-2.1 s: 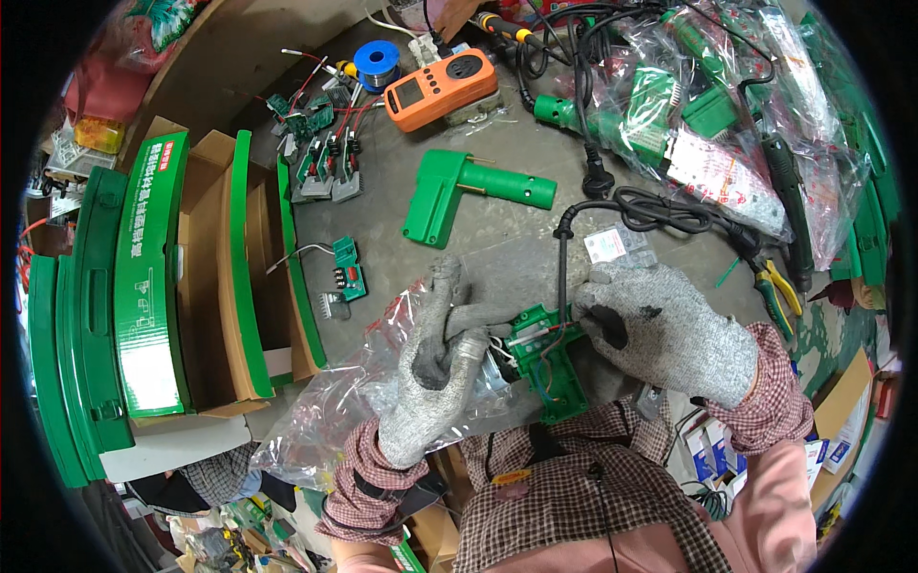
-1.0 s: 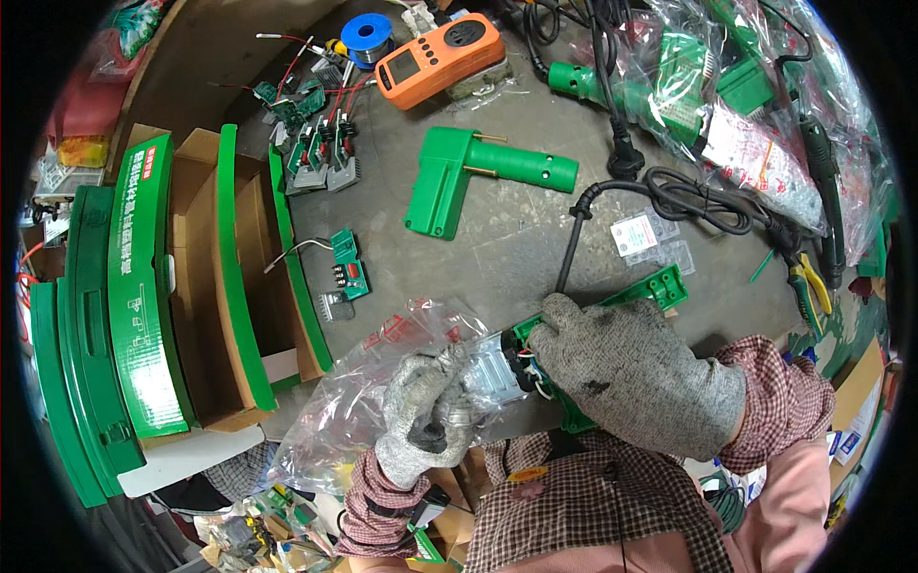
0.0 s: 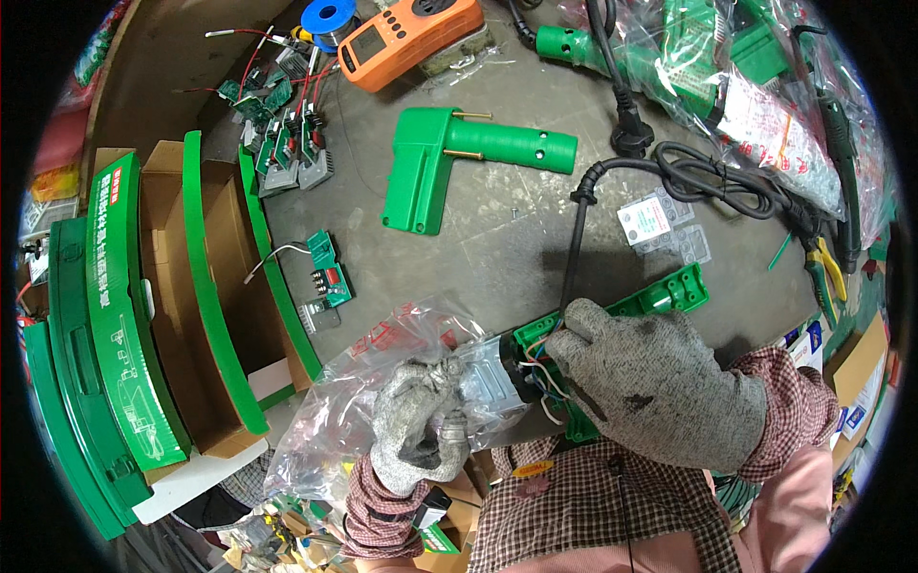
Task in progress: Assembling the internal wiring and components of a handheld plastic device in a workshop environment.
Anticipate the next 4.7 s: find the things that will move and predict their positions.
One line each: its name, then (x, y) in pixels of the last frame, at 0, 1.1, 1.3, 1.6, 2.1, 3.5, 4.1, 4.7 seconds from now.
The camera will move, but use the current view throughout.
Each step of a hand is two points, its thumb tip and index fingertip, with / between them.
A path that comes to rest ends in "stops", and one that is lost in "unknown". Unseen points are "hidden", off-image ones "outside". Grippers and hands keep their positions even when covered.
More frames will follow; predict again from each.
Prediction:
green pipe welder with open housing and bagged metal plate: (508, 370) (507, 369) (507, 370) (504, 370) (512, 368) (572, 382) (557, 379) (521, 354)
green circuit board with heat sink: (546, 367) hidden hidden hidden hidden (611, 333) (622, 363) (588, 361)
left hand: (449, 416)/(453, 371) (447, 412)/(457, 372) (446, 413)/(455, 373) (452, 415)/(446, 370) (460, 407)/(461, 349) (560, 358)/(529, 275) (551, 350)/(517, 274) (583, 436)/(555, 408)
right hand: (579, 390)/(570, 356) (580, 398)/(569, 355) (579, 390)/(565, 358) (571, 397)/(566, 368) (556, 375)/(520, 328) (631, 331)/(621, 284) (615, 352)/(631, 339) (593, 346)/(587, 314)

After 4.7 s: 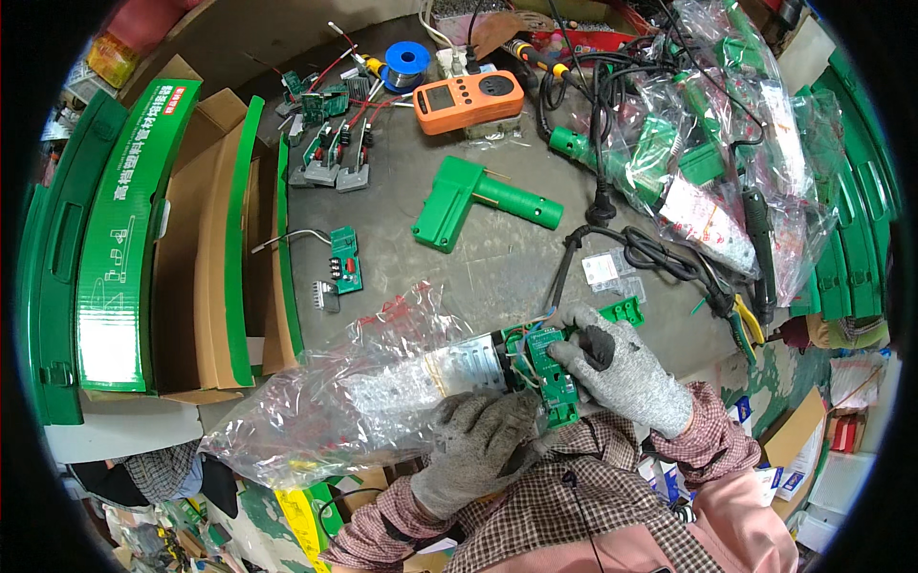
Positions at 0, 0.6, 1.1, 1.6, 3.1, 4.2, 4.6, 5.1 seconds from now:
green pipe welder with open housing and bagged metal plate: (496, 361) (497, 359) (499, 358) (499, 355) (541, 341) (505, 362) (528, 351) (531, 351)
green circuit board with heat sink: (551, 370) (543, 371) (543, 369) (544, 367) (553, 382) (535, 379) (539, 388) (550, 391)
left hand: (539, 442)/(526, 401) (533, 441)/(527, 416) (535, 437)/(526, 418) (535, 430)/(527, 417) (526, 371)/(537, 350) (511, 390)/(523, 335) (517, 398)/(546, 360) (515, 412)/(550, 360)
right hand: (559, 353)/(553, 334) (554, 361)/(547, 324) (552, 359)/(547, 324) (546, 355)/(544, 325) (564, 382)/(555, 358) (553, 406)/(548, 387) (552, 410)/(548, 390) (554, 419)/(558, 361)

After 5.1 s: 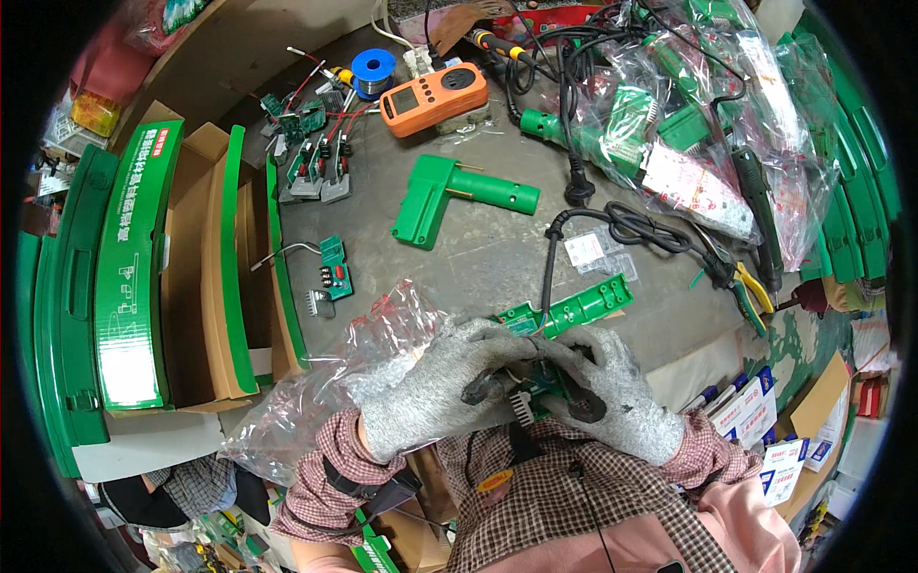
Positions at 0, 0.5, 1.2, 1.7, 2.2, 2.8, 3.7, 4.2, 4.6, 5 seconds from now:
green pipe welder with open housing and bagged metal plate: (516, 341) (512, 336) (510, 340) (512, 334) (498, 340) (514, 350) (524, 346) (542, 341) (523, 350) (512, 343)
green circuit board with heat sink: (541, 380) (536, 375) (537, 382) (539, 370) (530, 356) (537, 368) (543, 379) (545, 372) (532, 379) (531, 382)
left hand: (506, 404)/(536, 349) (499, 386)/(529, 339) (500, 396)/(527, 353) (506, 390)/(525, 349) (495, 359)/(498, 346) (530, 362)/(537, 325) (527, 376)/(544, 324) (525, 373)/(564, 325) (518, 369)/(550, 332) (511, 385)/(527, 346)
right hand: (551, 407)/(547, 349) (554, 390)/(546, 328) (549, 397)/(536, 332) (556, 392)/(539, 329) (550, 329)/(530, 304) (574, 352)/(564, 332) (556, 371)/(552, 351) (561, 409)/(562, 376) (552, 411)/(551, 360) (547, 412)/(543, 360)

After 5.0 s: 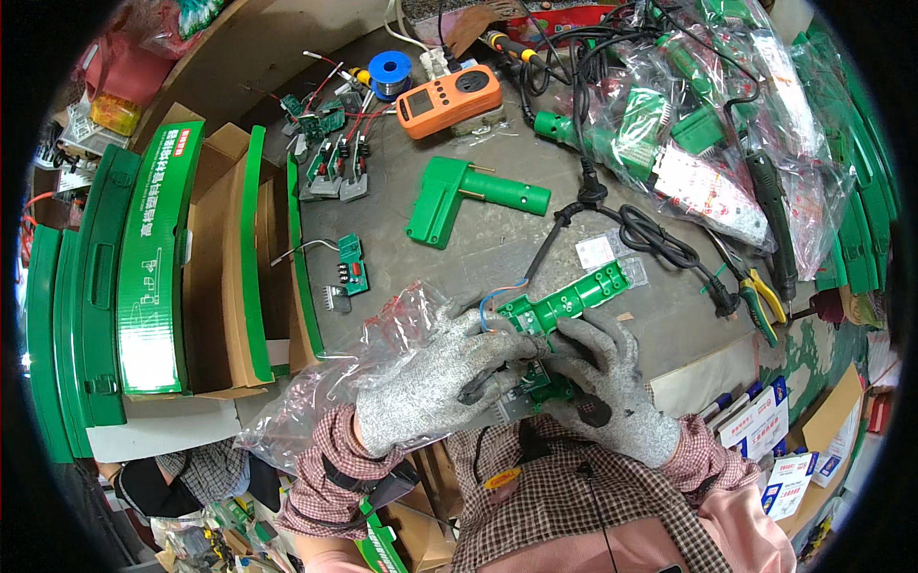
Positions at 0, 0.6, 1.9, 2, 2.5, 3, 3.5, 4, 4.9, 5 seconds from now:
green pipe welder with open housing and bagged metal plate: (519, 344) (529, 339) (528, 346) (531, 344) (533, 338) (533, 337) (497, 338) (491, 344) stops
green circuit board with heat sink: (536, 382) (542, 382) (540, 371) (542, 371) (545, 366) (546, 367) (533, 346) stops
left hand: (516, 385)/(533, 347) (525, 396)/(569, 346) (514, 373)/(540, 338) (518, 365)/(543, 338) (523, 353)/(549, 330) (527, 357)/(548, 332) (506, 426)/(506, 390) (528, 428)/(522, 404) (527, 438)/(524, 419) (526, 438)/(525, 416)
right hand: (552, 413)/(550, 361) (546, 392)/(551, 356) (550, 390)/(554, 359) (553, 390)/(558, 361) (554, 383)/(564, 359) (554, 389)/(561, 358) (555, 388)/(562, 360) (565, 384)/(568, 337) (551, 398)/(545, 329) (552, 397)/(545, 330)

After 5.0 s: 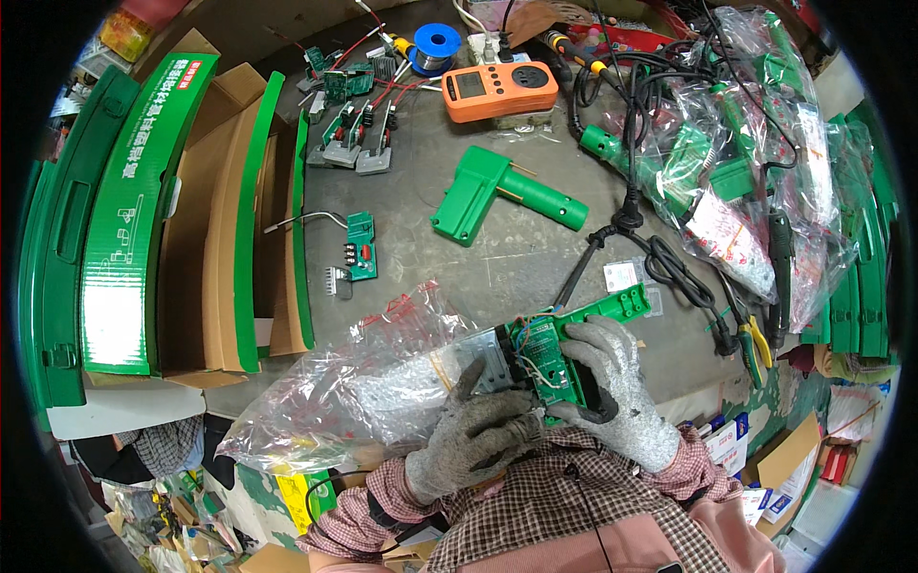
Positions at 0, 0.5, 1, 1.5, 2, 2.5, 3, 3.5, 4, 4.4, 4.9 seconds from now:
green pipe welder with open housing and bagged metal plate: (503, 354) (504, 356) (502, 358) (501, 356) (532, 353) (535, 358) (530, 361) (522, 366) (516, 366) stops
green circuit board with heat sink: (546, 361) (545, 365) (545, 366) (544, 362) (551, 365) (553, 379) (553, 381) (552, 383) stops
left hand: (524, 451)/(529, 430) (520, 452)/(527, 432) (522, 454)/(533, 431) (531, 447)/(536, 425) (531, 389)/(546, 355) (544, 391)/(557, 355) (545, 392)/(560, 350) (541, 380)/(555, 340) (543, 371)/(551, 333) (537, 364)/(546, 329) (539, 363)/(538, 316)
right hand: (554, 412)/(562, 346) (549, 418)/(565, 352) (555, 413)/(567, 359) (557, 408)/(565, 357) (558, 384)/(561, 362) (573, 359)/(571, 345) (561, 402)/(565, 381) (563, 393)/(569, 376) (566, 376)/(571, 356) (571, 368)/(577, 345) (566, 368)/(562, 343)

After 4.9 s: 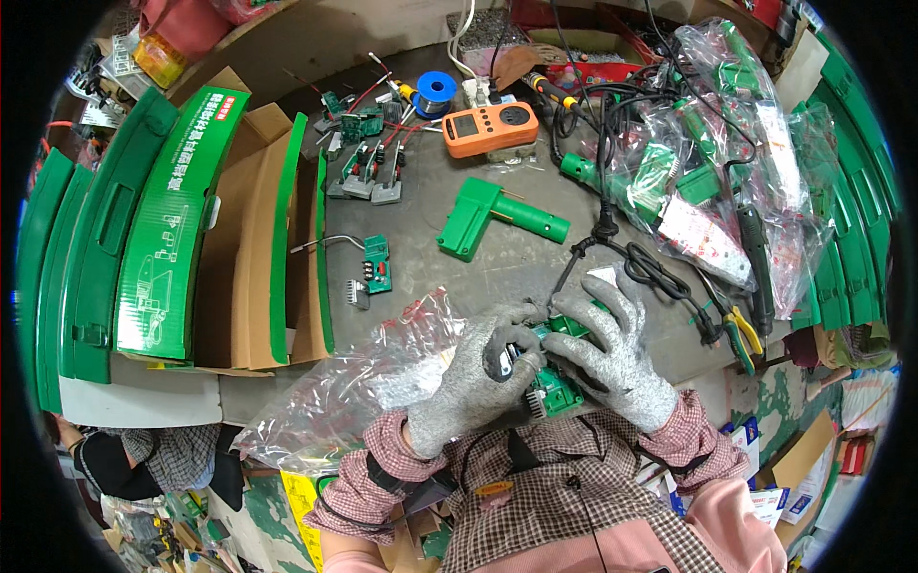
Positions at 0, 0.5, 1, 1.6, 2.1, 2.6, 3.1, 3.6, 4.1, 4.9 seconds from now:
green circuit board with heat sink: (548, 381) (550, 383) (548, 381) (548, 373) (549, 380) (548, 383) (549, 379) (550, 382) (551, 380) (545, 357)
left hand: (535, 359)/(531, 317) (540, 365)/(548, 339) (539, 358)/(540, 317) (532, 354)/(536, 320) (534, 356)/(537, 329) (535, 361)/(543, 327) (537, 362)/(540, 324) (536, 360)/(538, 322) (541, 359)/(549, 324) (383, 315)/(377, 286)
right hand: (559, 363)/(552, 336) (556, 365)/(554, 346) (556, 359)/(556, 342) (570, 351)/(568, 326) (560, 360)/(552, 339) (555, 359)/(551, 339) (559, 367)/(553, 345) (557, 370)/(549, 348) (562, 369)/(565, 349) (563, 368)/(567, 357)

